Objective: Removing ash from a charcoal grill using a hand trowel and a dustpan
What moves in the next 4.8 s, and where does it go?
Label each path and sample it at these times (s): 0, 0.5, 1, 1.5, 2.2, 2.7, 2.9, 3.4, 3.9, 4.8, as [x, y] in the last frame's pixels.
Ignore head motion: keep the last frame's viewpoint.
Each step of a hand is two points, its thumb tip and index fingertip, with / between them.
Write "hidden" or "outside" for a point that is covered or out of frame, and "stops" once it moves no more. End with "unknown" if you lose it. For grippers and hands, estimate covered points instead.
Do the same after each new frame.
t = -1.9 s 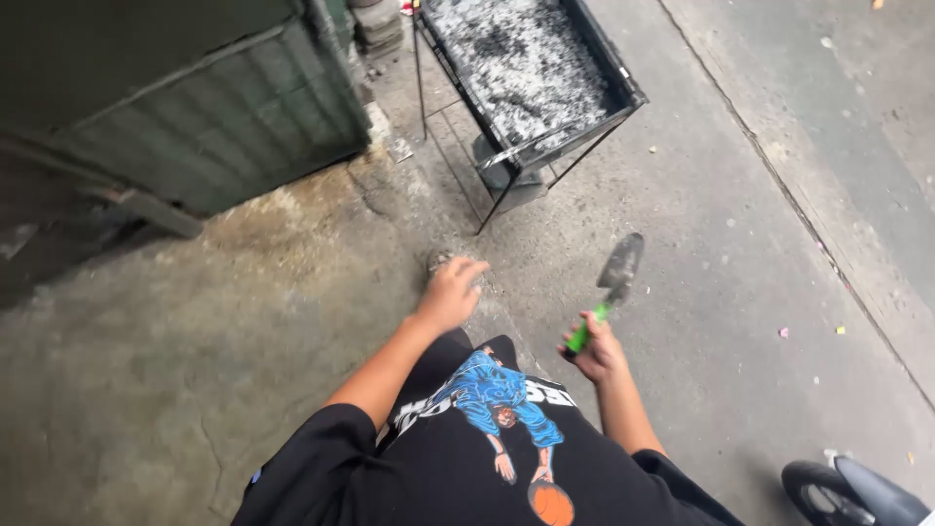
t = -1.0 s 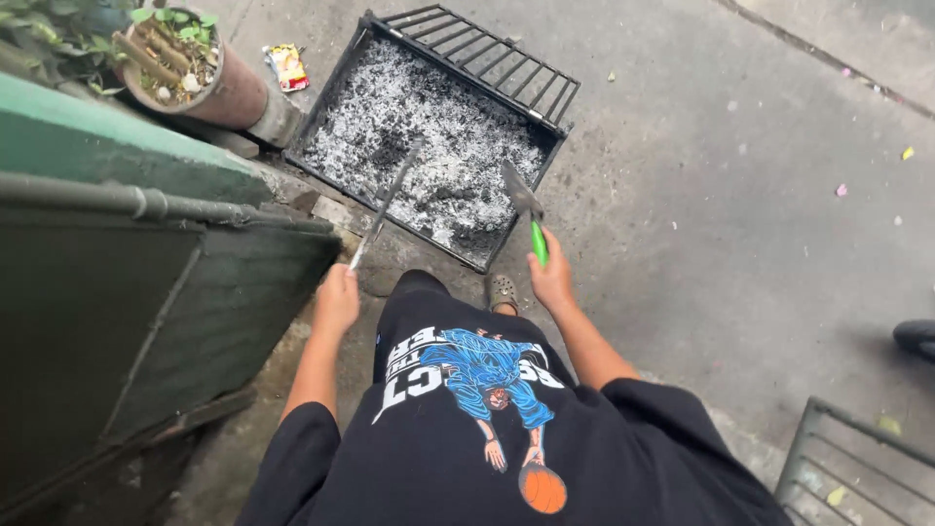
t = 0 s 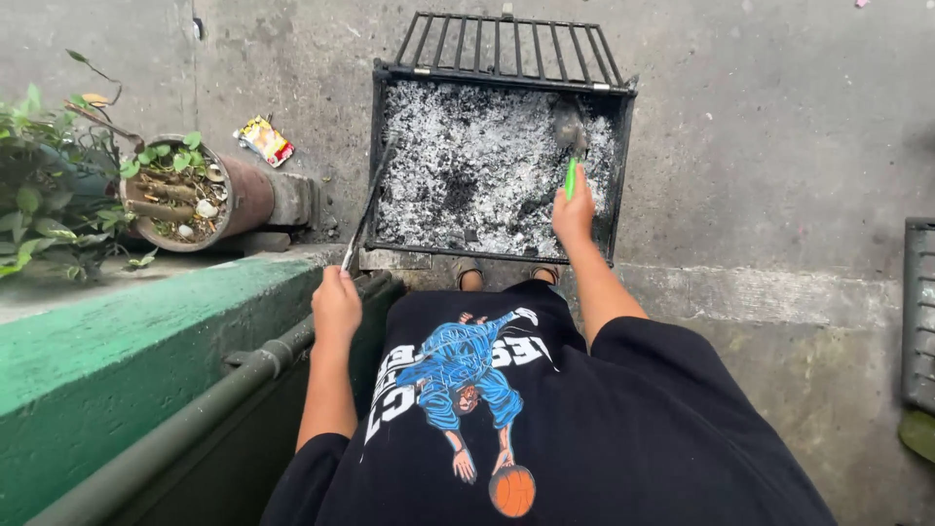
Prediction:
hand trowel with green handle: [571, 146] [501, 177] [472, 170] [469, 136] [453, 142] [436, 130] [459, 181] [508, 123] [502, 118] [502, 204]
long metal tongs: [367, 209] [360, 197] [343, 218] [322, 242] [315, 241] [318, 233] [316, 240] [326, 226] [331, 224] [350, 215]
left hand: [342, 275]/[343, 274] [337, 271]/[340, 272] [323, 299]/[330, 298] [309, 326]/[318, 326] [310, 334]/[319, 331] [303, 332]/[314, 328] [304, 335]/[316, 332] [297, 325]/[308, 322] [298, 324]/[309, 326] [302, 306]/[311, 304]
right hand: [561, 190]/[579, 163] [520, 222]/[522, 192] [493, 214]/[491, 184] [499, 174]/[496, 151] [492, 168]/[481, 147] [463, 164]/[457, 139] [497, 200]/[484, 182] [535, 162]/[530, 136] [527, 148]/[524, 126] [526, 233]/[525, 211]

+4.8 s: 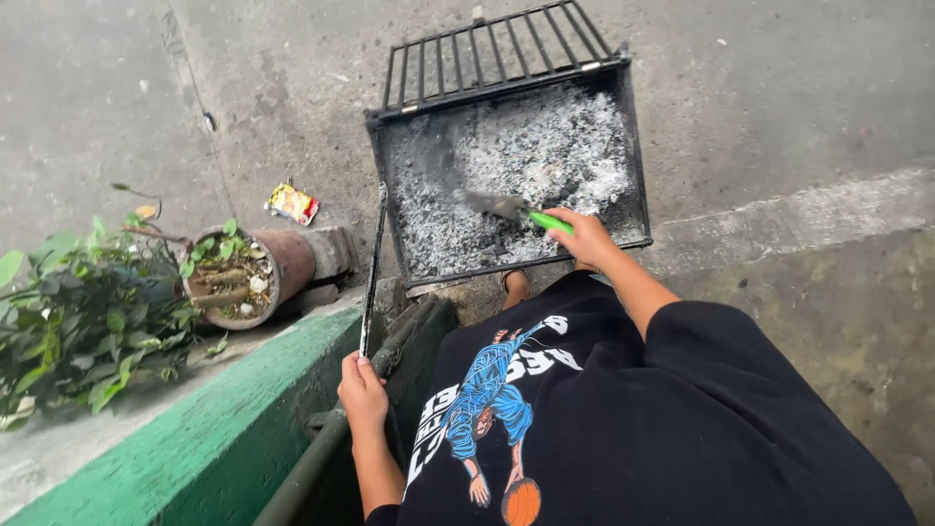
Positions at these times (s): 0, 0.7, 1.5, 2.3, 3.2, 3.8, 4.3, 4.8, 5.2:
hand trowel with green handle: [519, 210] [552, 219] [610, 212] [611, 201] [525, 195] [521, 172] [502, 171] [466, 172] [476, 221]
long metal tongs: [374, 273] [388, 251] [398, 244] [389, 247] [385, 252] [404, 166] [392, 153] [391, 156] [387, 176]
left hand: [358, 360]/[366, 355] [360, 336]/[364, 335] [363, 334]/[371, 334] [358, 333]/[365, 331] [361, 335]/[366, 333] [354, 221]/[356, 223] [330, 186]/[318, 185] [329, 194]/[315, 195] [356, 283]/[350, 283]
right hand: [551, 233]/[544, 211] [578, 250]/[581, 227] [610, 253]/[625, 237] [597, 241]/[616, 234] [537, 240]/[546, 218] [537, 218]/[542, 193] [527, 213]/[528, 187] [498, 208]/[490, 183] [520, 247]/[507, 224]

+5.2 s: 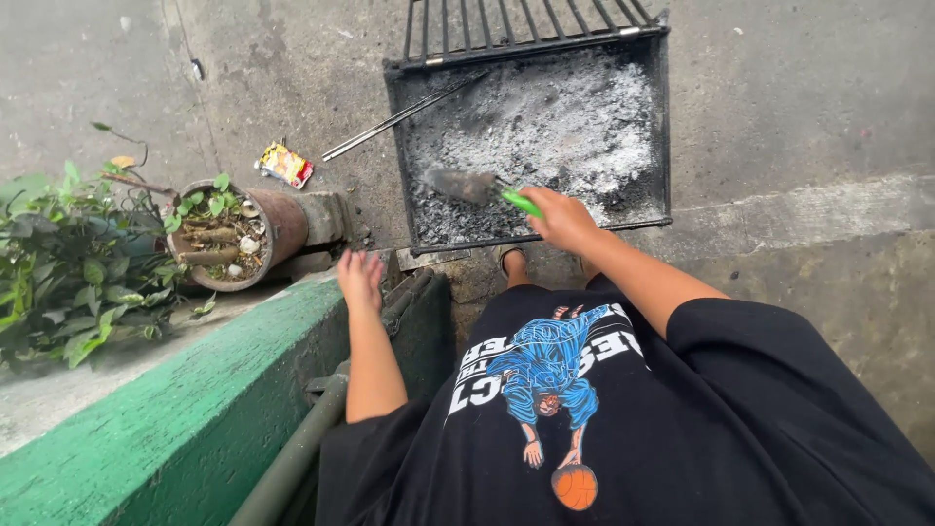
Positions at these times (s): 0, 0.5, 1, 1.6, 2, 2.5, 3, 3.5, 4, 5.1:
hand trowel with green handle: [486, 188] [628, 148] [645, 153] [604, 217] [651, 192] [647, 241] [650, 224] [613, 211] [724, 185] [772, 304]
left hand: [353, 249]/[345, 249] [453, 376]/[447, 374] [529, 429]/[519, 425] [532, 449]/[524, 444] [533, 458]/[525, 452] [526, 447]/[518, 441] [517, 461]/[511, 454] [499, 451]/[495, 443] [517, 368]/[508, 365] [565, 214]/[559, 221]
right hand: [530, 219]/[518, 194] [615, 190]/[633, 175] [621, 204]/[645, 173] [593, 265]/[608, 235] [654, 230]/[665, 199] [670, 267]/[657, 254] [683, 208]/[655, 209] [611, 204]/[610, 191] [714, 249]/[703, 230] [745, 336]/[738, 325]

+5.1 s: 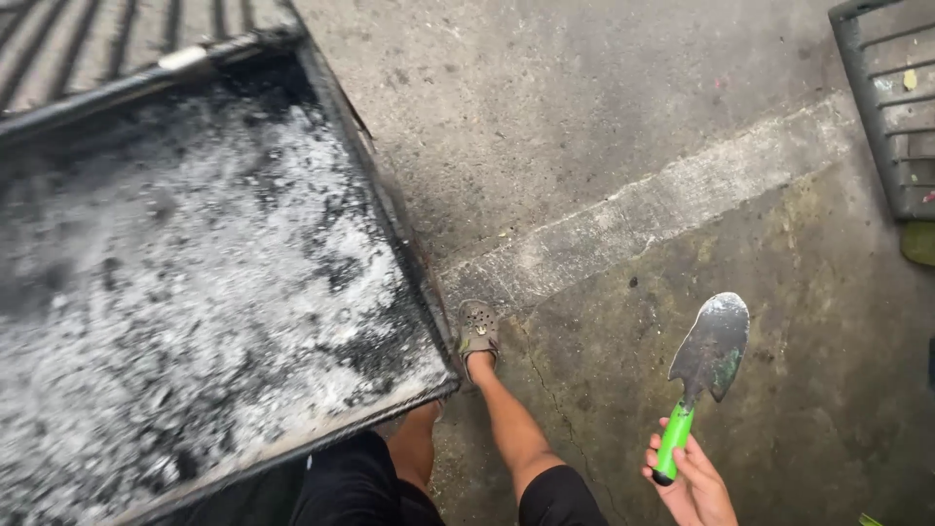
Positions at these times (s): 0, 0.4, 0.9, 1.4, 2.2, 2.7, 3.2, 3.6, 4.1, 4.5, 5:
hand trowel with green handle: [697, 383] [505, 356] [224, 260] [166, 372] [157, 377] outside outside [7, 387] [129, 405] [136, 397] outside
dark plastic dustpan: [263, 497] [287, 464] outside outside outside outside outside outside outside outside outside
left hand: [402, 296]/[401, 304] [296, 504]/[306, 515] outside outside outside outside outside outside outside outside outside
right hand: [674, 447]/[661, 422] [546, 430]/[540, 433] [302, 292]/[297, 260] [220, 389]/[212, 365] [186, 375]/[191, 356] [143, 522]/[101, 491] [62, 350]/[29, 315] [105, 402]/[80, 370] [187, 403]/[172, 384] [155, 389]/[167, 371] [83, 488]/[66, 448]

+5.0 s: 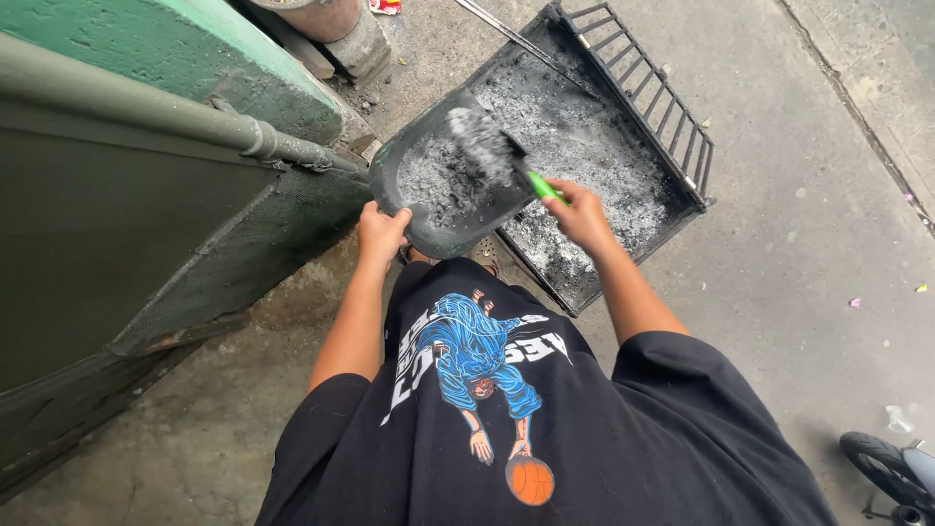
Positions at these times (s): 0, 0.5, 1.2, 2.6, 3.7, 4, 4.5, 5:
hand trowel with green handle: [517, 165] [489, 169] [579, 219] [517, 204] [557, 179] [524, 177] [480, 188] [545, 103]
dark plastic dustpan: [450, 177] [449, 174] [378, 174] [350, 202] [433, 198] [467, 179] [449, 174] [397, 184]
left hand: [406, 213]/[381, 203] [406, 209]/[379, 203] [342, 225]/[313, 226] [315, 264]/[290, 264] [391, 236]/[360, 227] [424, 210]/[398, 202] [406, 209]/[378, 206] [358, 229]/[331, 228]
right hand: [545, 199]/[545, 184] [528, 212]/[525, 188] [590, 260]/[594, 247] [538, 225]/[534, 216] [579, 202]/[574, 190] [553, 214]/[552, 193] [529, 221]/[522, 203] [558, 150]/[562, 125]

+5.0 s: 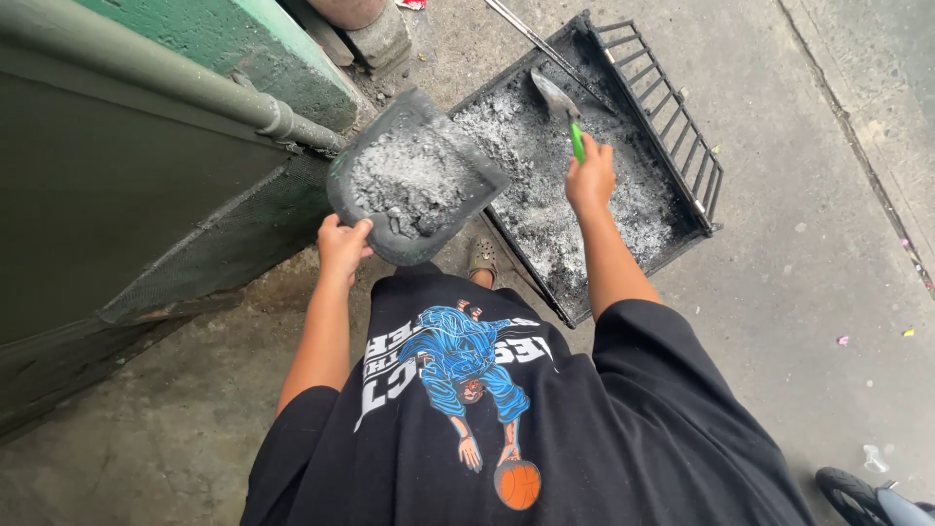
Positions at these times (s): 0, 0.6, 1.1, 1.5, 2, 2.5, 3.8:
hand trowel with green handle: [565, 113] [562, 140] [557, 173] [538, 192] [542, 212] [561, 212] [546, 209]
dark plastic dustpan: [411, 178] [361, 196] [363, 197] [366, 192] [371, 188] [374, 187] [378, 186]
left hand: [367, 219]/[340, 216] [323, 250]/[294, 252] [323, 251]/[294, 252] [326, 247]/[300, 247] [331, 242]/[305, 242] [334, 240]/[307, 239] [339, 240]/[314, 238]
right hand: [573, 161]/[580, 136] [577, 190]/[581, 164] [571, 219]/[578, 196] [542, 239]/[555, 218] [548, 254]/[557, 231] [567, 259]/[576, 242] [560, 251]/[563, 232]

